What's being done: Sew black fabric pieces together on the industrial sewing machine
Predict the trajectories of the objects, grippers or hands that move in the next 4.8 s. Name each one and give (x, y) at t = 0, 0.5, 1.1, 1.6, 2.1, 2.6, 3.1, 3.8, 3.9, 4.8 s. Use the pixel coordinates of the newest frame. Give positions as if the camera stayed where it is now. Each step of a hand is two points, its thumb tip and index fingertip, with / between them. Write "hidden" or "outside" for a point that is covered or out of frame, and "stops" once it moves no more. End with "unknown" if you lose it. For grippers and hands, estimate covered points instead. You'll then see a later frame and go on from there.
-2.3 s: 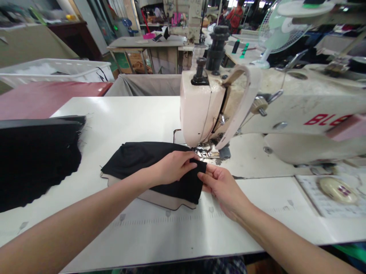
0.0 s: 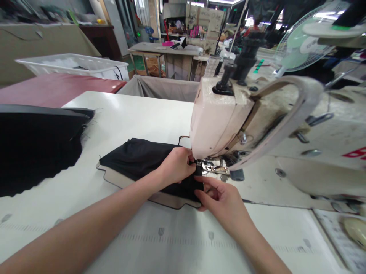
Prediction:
black fabric piece with beige lining: (150, 166) (147, 164) (138, 177) (139, 174) (146, 161) (148, 162) (148, 162) (147, 160) stops
left hand: (193, 165)/(191, 168) (192, 163)/(189, 162) (188, 189)/(193, 185) (190, 197)/(199, 185) (194, 178)/(202, 174) (195, 176)/(198, 178) (198, 174)/(198, 178) (202, 172)/(198, 175) (200, 172)/(198, 175) (198, 169)/(197, 174)
right hand: (196, 190)/(192, 179) (198, 187)/(194, 184) (202, 224)/(196, 201) (203, 220)/(191, 201) (207, 196)/(196, 181) (209, 197)/(197, 180) (209, 196)/(197, 181) (213, 191)/(200, 174) (213, 191)/(199, 173) (218, 188)/(201, 173)

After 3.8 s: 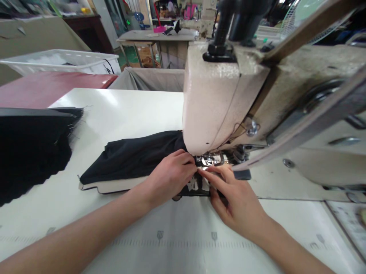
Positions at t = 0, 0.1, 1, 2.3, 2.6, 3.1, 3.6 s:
black fabric piece with beige lining: (139, 160) (139, 160) (138, 158) (139, 155) (139, 154) (138, 154) (142, 149)
left hand: (201, 169)/(197, 173) (199, 169)/(198, 172) (197, 166)/(196, 172) (193, 156)/(191, 164) (193, 156)/(191, 163) (193, 157)/(197, 160) (186, 135)/(187, 132)
right hand: (215, 189)/(199, 171) (214, 188)/(198, 170) (219, 185)/(201, 170) (222, 184)/(207, 174) (222, 185)/(207, 174) (220, 186)/(203, 174) (221, 184)/(207, 175)

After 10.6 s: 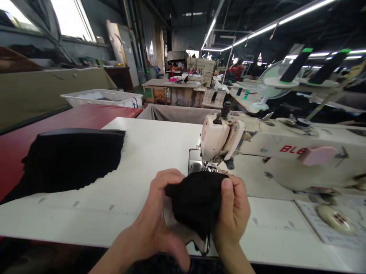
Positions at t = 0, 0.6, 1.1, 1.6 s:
black fabric piece with beige lining: (196, 202) (203, 204) (210, 207) (204, 216)

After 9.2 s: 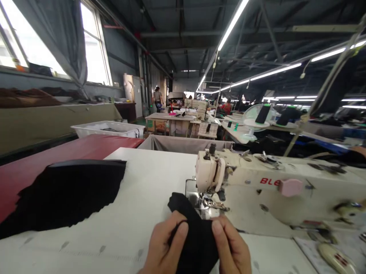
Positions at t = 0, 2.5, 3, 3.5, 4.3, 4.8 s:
black fabric piece with beige lining: (196, 236) hidden hidden (169, 234) (178, 212) (176, 214)

